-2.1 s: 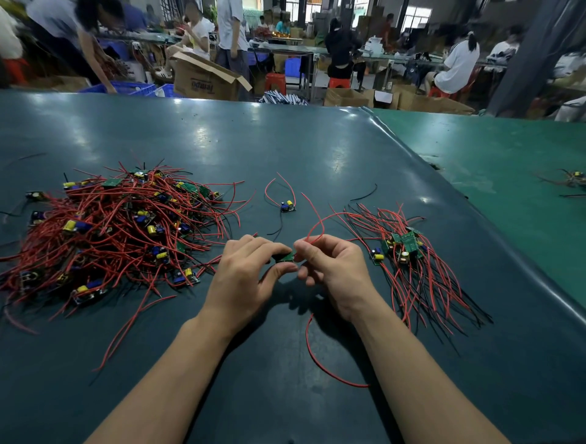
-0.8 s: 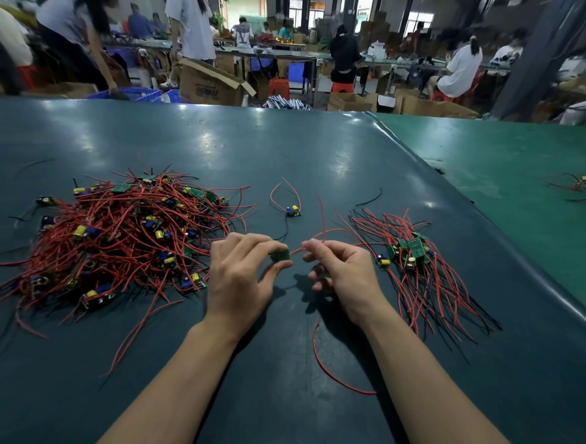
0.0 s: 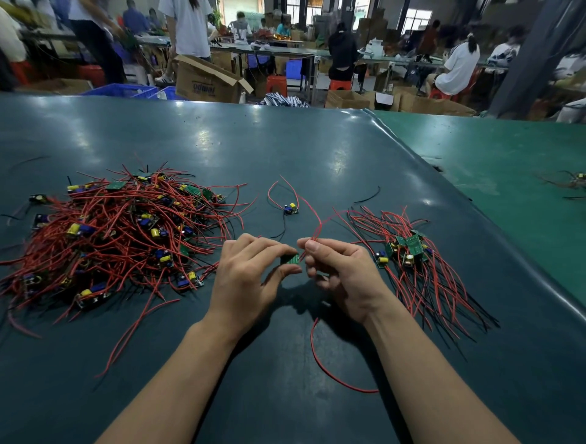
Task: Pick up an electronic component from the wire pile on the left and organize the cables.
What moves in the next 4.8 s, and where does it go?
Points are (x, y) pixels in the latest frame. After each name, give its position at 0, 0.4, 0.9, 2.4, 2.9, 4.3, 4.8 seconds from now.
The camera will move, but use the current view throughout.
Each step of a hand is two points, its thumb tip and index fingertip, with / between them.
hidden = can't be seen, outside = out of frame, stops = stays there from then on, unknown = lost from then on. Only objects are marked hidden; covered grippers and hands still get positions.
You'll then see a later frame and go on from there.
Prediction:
small circuit board with red and black wires: (291, 259) (285, 256) (283, 254) (287, 254) (275, 245) (311, 244) (409, 245)
left hand: (298, 263)/(290, 251) (292, 260)/(282, 249) (289, 258)/(280, 250) (294, 255)/(284, 245) (280, 246)/(272, 239) (273, 242)/(270, 236) (203, 238)/(193, 224)
right hand: (305, 248)/(295, 246) (317, 236)/(314, 236) (333, 229)/(327, 232) (338, 228)/(327, 236) (393, 220)/(374, 221) (313, 235)/(306, 255) (388, 225)/(380, 238)

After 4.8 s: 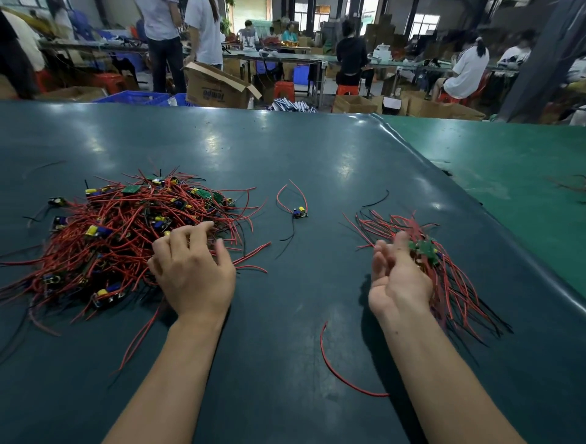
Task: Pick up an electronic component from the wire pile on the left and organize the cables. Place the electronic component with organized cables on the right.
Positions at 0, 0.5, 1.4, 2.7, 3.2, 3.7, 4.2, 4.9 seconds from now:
small circuit board with red and black wires: hidden hidden (332, 251) (283, 244) (279, 238) (286, 245) (298, 258) (296, 254)
left hand: (214, 241)/(205, 226) (202, 249)/(204, 240) (267, 237)/(254, 247) (278, 242)/(281, 244) (270, 234)/(272, 238) (296, 249)/(281, 246) (301, 264)/(296, 251) (287, 256)/(289, 244)
right hand: (398, 229)/(390, 241) (350, 238)/(340, 245) (333, 238)/(332, 237) (362, 231)/(347, 238) (358, 227)/(346, 233) (296, 263)/(293, 236) (312, 248)/(313, 246) (305, 243)/(301, 253)

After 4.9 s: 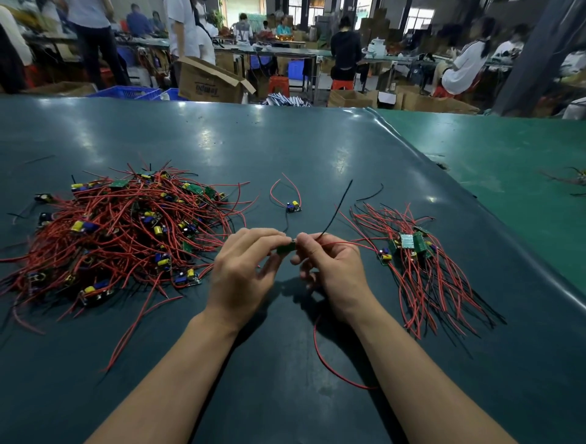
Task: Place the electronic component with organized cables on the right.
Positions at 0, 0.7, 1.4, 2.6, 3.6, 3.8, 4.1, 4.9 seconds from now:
small circuit board with red and black wires: (287, 247) (292, 248) (295, 248) (468, 263) (482, 285) stops
left hand: (280, 251)/(282, 238) (294, 254)/(287, 241) (296, 254)/(289, 243) (238, 233)/(232, 226) (213, 232)/(195, 217) (194, 248)/(177, 232) (193, 225)/(172, 203) (191, 235)/(168, 215)
right hand: (298, 237)/(293, 247) (322, 232)/(315, 232) (355, 228)/(349, 221) (393, 223)/(373, 232) (325, 232)/(315, 249) (322, 234)/(314, 250) stops

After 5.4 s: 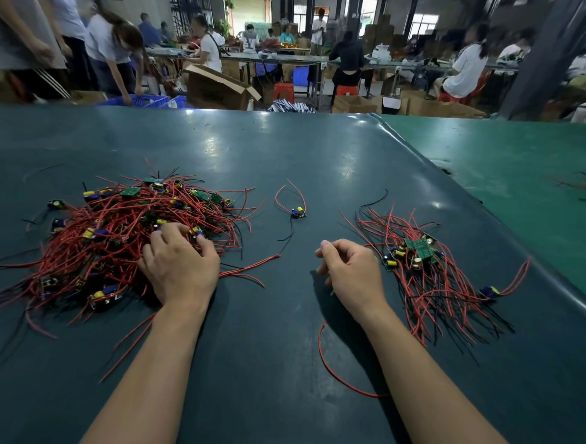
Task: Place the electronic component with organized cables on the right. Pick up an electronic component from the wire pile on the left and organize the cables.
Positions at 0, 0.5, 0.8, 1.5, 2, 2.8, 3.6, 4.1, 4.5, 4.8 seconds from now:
small circuit board with red and black wires: (196, 233) (203, 223) (301, 247) (295, 250) (292, 253) (292, 255) (285, 245) (257, 233) (297, 244) (291, 248)
left hand: (196, 238)/(179, 233) (202, 223)/(197, 217) (289, 249)/(299, 241) (294, 258)/(288, 240) (294, 261)/(284, 256) (289, 259)/(280, 257) (281, 251)/(277, 246) (263, 234)/(256, 224) (292, 253)/(293, 238) (291, 253)/(288, 238)
right hand: (323, 242)/(317, 258) (323, 240)/(317, 255) (311, 235)/(294, 243) (303, 249)/(298, 249) (330, 232)/(322, 238) (355, 231)/(357, 228) (358, 225)/(356, 229) (301, 248)/(300, 236) (301, 244)/(299, 234) (309, 239)/(309, 240)

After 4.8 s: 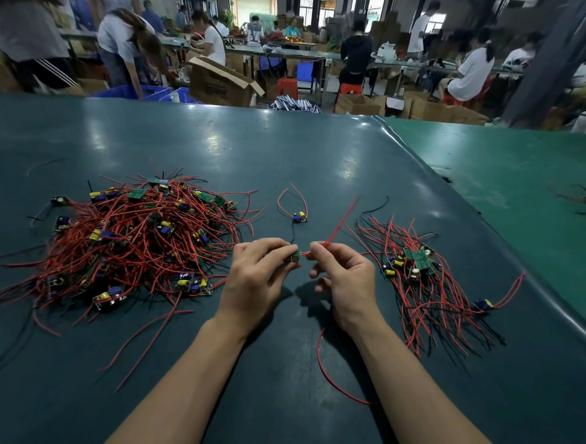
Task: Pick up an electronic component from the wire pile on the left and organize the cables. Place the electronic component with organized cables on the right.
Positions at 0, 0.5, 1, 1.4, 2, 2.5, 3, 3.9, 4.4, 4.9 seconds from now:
small circuit board with red and black wires: (293, 255) (291, 257) (297, 260) (296, 254) (413, 250) (415, 257) stops
small circuit board with red and black wires: hidden hidden hidden hidden hidden hidden hidden (309, 247) (305, 257) (303, 257)
left hand: (293, 261)/(291, 246) (292, 260)/(289, 249) (288, 260)/(295, 245) (285, 258)/(286, 239) (230, 235)/(228, 233) (206, 216)/(197, 213) (187, 217)/(189, 212) (327, 265)/(323, 263) (297, 252)/(301, 248) (297, 258)/(297, 252)
right hand: (311, 248)/(311, 249) (358, 234)/(356, 240) (283, 267)/(285, 276) (301, 255)/(301, 264) (402, 238)/(391, 246) (351, 249)/(345, 253) (328, 255)/(323, 263) (322, 256)/(316, 255) (311, 254)/(307, 246) (322, 247)/(326, 252)

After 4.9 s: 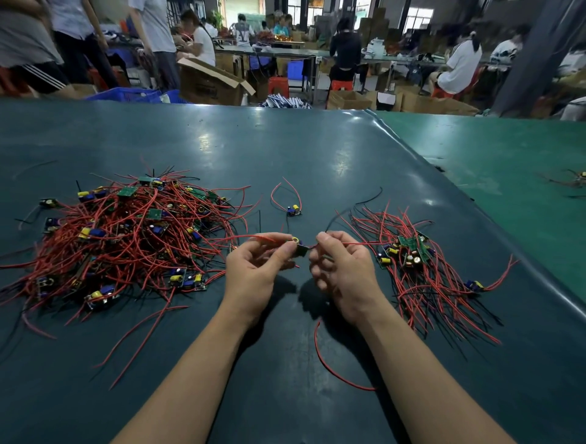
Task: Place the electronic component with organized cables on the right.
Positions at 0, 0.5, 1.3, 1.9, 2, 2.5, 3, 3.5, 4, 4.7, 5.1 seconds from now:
small circuit board with red and black wires: (298, 247) (293, 242) (302, 248) (301, 246) (299, 244) (306, 248) (296, 241) (250, 216) (298, 238) (303, 243) (277, 227)
left hand: (292, 249)/(291, 243) (298, 250)/(290, 234) (304, 261)/(290, 258) (304, 261)/(287, 256) (301, 259)/(286, 255) (304, 260)/(288, 257) (297, 251)/(286, 249) (249, 226)/(247, 221) (290, 247)/(291, 225) (294, 249)/(298, 231) (273, 231)/(269, 212)
right hand: (316, 236)/(320, 241) (303, 246)/(303, 241) (338, 238)/(337, 231) (364, 230)/(359, 226) (369, 227)/(361, 228) (395, 239)/(388, 231) (315, 233)/(306, 242) (373, 224)/(368, 225) (296, 246)/(292, 226) (356, 220)/(348, 224) (386, 218)/(366, 222)

